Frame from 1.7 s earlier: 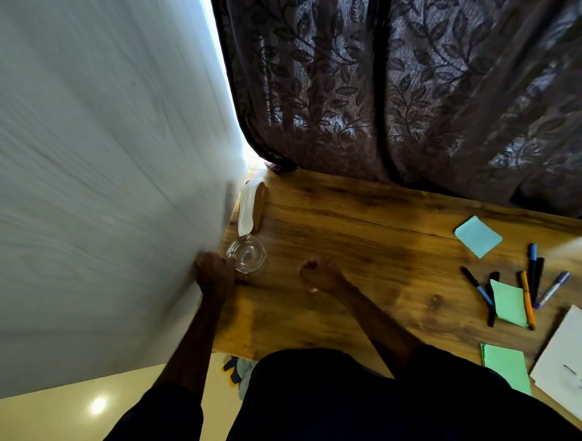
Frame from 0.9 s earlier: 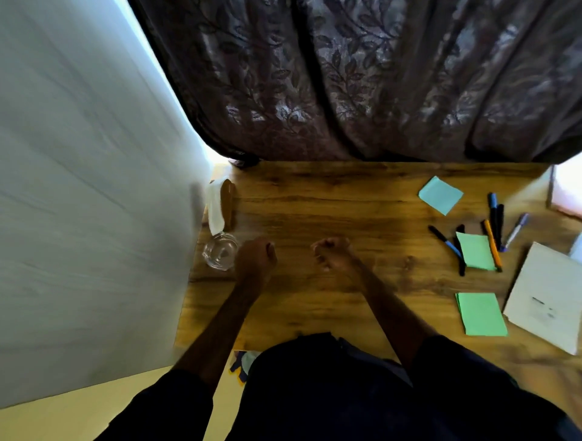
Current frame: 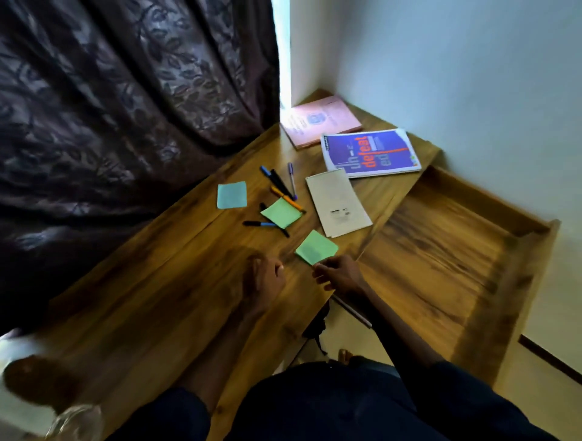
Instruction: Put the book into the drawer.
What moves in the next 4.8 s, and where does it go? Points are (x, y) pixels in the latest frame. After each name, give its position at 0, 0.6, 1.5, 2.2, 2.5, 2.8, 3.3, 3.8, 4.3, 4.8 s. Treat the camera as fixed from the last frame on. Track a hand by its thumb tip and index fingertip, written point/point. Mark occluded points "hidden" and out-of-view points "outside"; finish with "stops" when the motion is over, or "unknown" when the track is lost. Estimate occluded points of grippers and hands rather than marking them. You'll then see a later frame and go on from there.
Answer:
purple 'undefeated' book: (370, 153) (370, 153) (370, 153) (367, 151) (369, 153) (374, 157) (383, 158) (457, 144) (472, 216) (450, 217)
left hand: (279, 268)/(278, 271) (328, 262)/(327, 264) (339, 174)/(337, 170) (338, 156)/(324, 148) (337, 157)/(325, 151) (337, 159)/(327, 154) (349, 161)/(340, 159) (404, 153)/(408, 169) (423, 195)/(427, 196) (422, 216)/(417, 208)
right hand: (317, 264)/(314, 270) (371, 253)/(369, 252) (384, 170)/(384, 173) (391, 165)/(406, 156) (390, 166)/(417, 159) (391, 166)/(411, 170) (414, 162)/(415, 162) (496, 176)/(496, 171) (506, 239)/(506, 239) (471, 242)/(480, 244)

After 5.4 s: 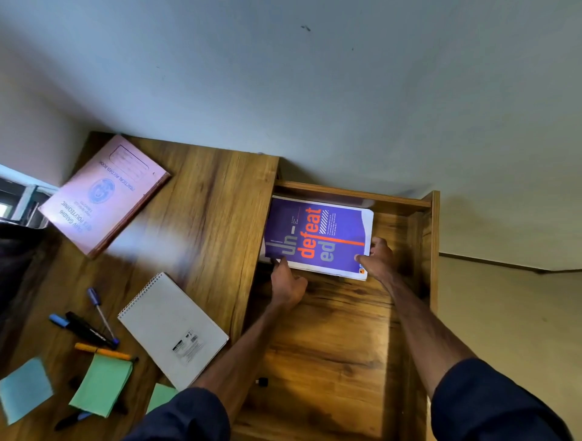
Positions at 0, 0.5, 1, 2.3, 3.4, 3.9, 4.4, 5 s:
purple 'undefeated' book: (316, 236) (316, 235) (368, 239) stops
pink record book: (105, 194) (105, 194) (105, 194) (158, 204) (344, 243) (314, 237) stops
left hand: (300, 280)/(289, 257) (289, 274)/(289, 259) (159, 273)/(159, 260) (110, 241)/(106, 234) (297, 287)/(294, 273) (292, 289)/(281, 266) (295, 295)/(290, 274) (282, 314)/(290, 304)
right hand: (353, 256)/(370, 243) (341, 253)/(350, 232) (244, 233)/(236, 219) (196, 205)/(195, 196) (379, 273)/(390, 257) (345, 266)/(353, 250) (348, 272)/(352, 263) (312, 301)/(306, 290)

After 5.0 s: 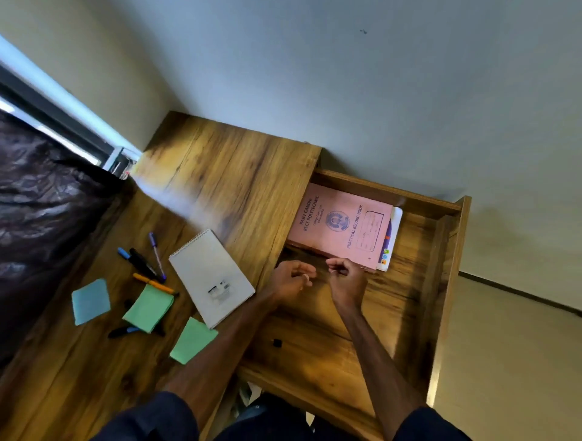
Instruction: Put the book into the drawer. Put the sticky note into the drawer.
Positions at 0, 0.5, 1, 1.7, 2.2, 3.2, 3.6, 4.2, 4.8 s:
white spiral notepad: (212, 277) (212, 277) (206, 277) (245, 282) (327, 269) (316, 279) (311, 277) stops
left hand: (305, 278)/(313, 271) (214, 304)/(222, 296) (201, 306)/(188, 289) (244, 321)/(241, 305) (270, 295)/(273, 294) (297, 309)/(291, 300) (300, 310)/(294, 296) (296, 307)/(298, 295) (207, 312)/(209, 309)
right hand: (333, 272)/(329, 262) (256, 296)/(250, 288) (235, 299)/(250, 286) (271, 306)/(275, 299) (353, 296)/(367, 279) (345, 296)/(345, 295) (342, 298)/(340, 293) (334, 292)/(334, 283) (224, 296)/(223, 293)

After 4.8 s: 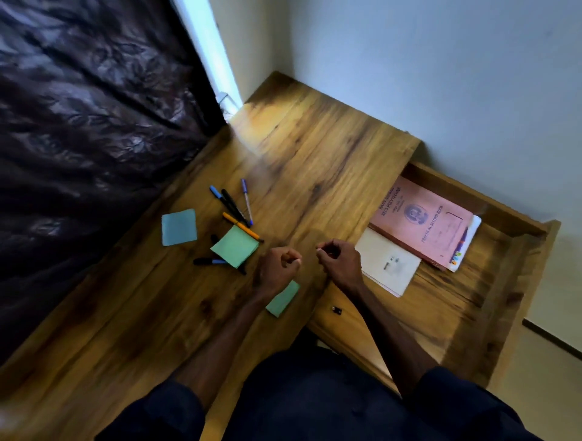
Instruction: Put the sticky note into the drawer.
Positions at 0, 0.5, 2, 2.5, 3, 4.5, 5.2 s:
green sticky note pad: (282, 298) (282, 298) (272, 290) (277, 269) (286, 263) (441, 287) (456, 294)
green sticky note pad: (235, 246) (235, 246) (235, 246) (235, 246) (234, 245) (402, 280) (416, 287)
left hand: (299, 261)/(301, 259) (238, 269)/(236, 268) (251, 288)/(252, 287) (226, 252)/(208, 244) (221, 247)/(206, 243) (392, 283)/(386, 272) (405, 288)/(397, 279)
right hand: (319, 251)/(318, 248) (271, 257)/(269, 256) (274, 287)/(285, 270) (283, 266)/(285, 258) (291, 261)/(293, 256) (445, 290)/(461, 289) (439, 308)/(456, 294)

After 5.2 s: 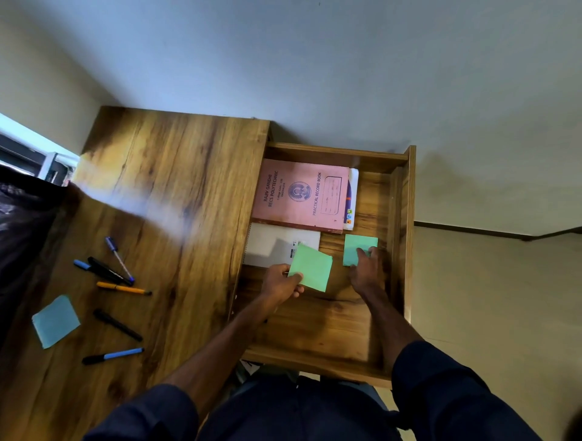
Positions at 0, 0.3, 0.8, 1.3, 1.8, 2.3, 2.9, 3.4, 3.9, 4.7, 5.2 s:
green sticky note pad: (360, 250) (362, 248) (369, 252) (357, 250) (343, 245) stops
green sticky note pad: (310, 267) (313, 269) (313, 272) (310, 276) (308, 275) (336, 271) (344, 279) stops
blue sticky note pad: (55, 321) (55, 321) (55, 321) (55, 321) (55, 321) (55, 321) (55, 321) (55, 321) (55, 321) (55, 321) (69, 314)
left hand: (299, 274)/(294, 266) (301, 276)/(297, 267) (302, 279)/(298, 270) (298, 283)/(294, 274) (296, 282)/(291, 273) (325, 282)/(319, 278) (300, 290)/(301, 289) (298, 292)/(299, 290) (269, 275)/(272, 273) (62, 333)/(50, 330) (57, 328)/(60, 335)
right hand: (350, 271)/(359, 250) (351, 270)/(360, 249) (352, 275)/(367, 251) (335, 279)/(346, 252) (324, 274)/(333, 247) (350, 275)/(351, 273) (348, 287)/(358, 276) (334, 296)/(346, 271) (297, 259)/(297, 258) (113, 309)/(106, 310) (144, 306)/(134, 307)

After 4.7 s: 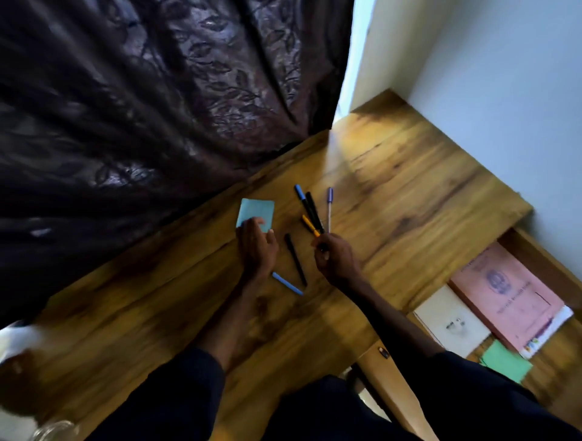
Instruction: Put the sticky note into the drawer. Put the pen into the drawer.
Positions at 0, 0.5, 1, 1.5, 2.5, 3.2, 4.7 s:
blue sticky note pad: (256, 214) (268, 219) (408, 280) (489, 407) (466, 426) (474, 428) hidden
left hand: (271, 234)/(265, 225) (263, 225)/(252, 229) (405, 295)/(400, 300) (479, 397)/(470, 398) (458, 401)/(451, 399) (449, 394)/(443, 395) (274, 279)/(268, 285)
right hand: (321, 251)/(315, 247) (344, 271)/(336, 264) (424, 294)/(416, 298) (516, 421)/(507, 416) (451, 440)/(468, 421) (457, 420)/(469, 408) (305, 258)/(309, 262)

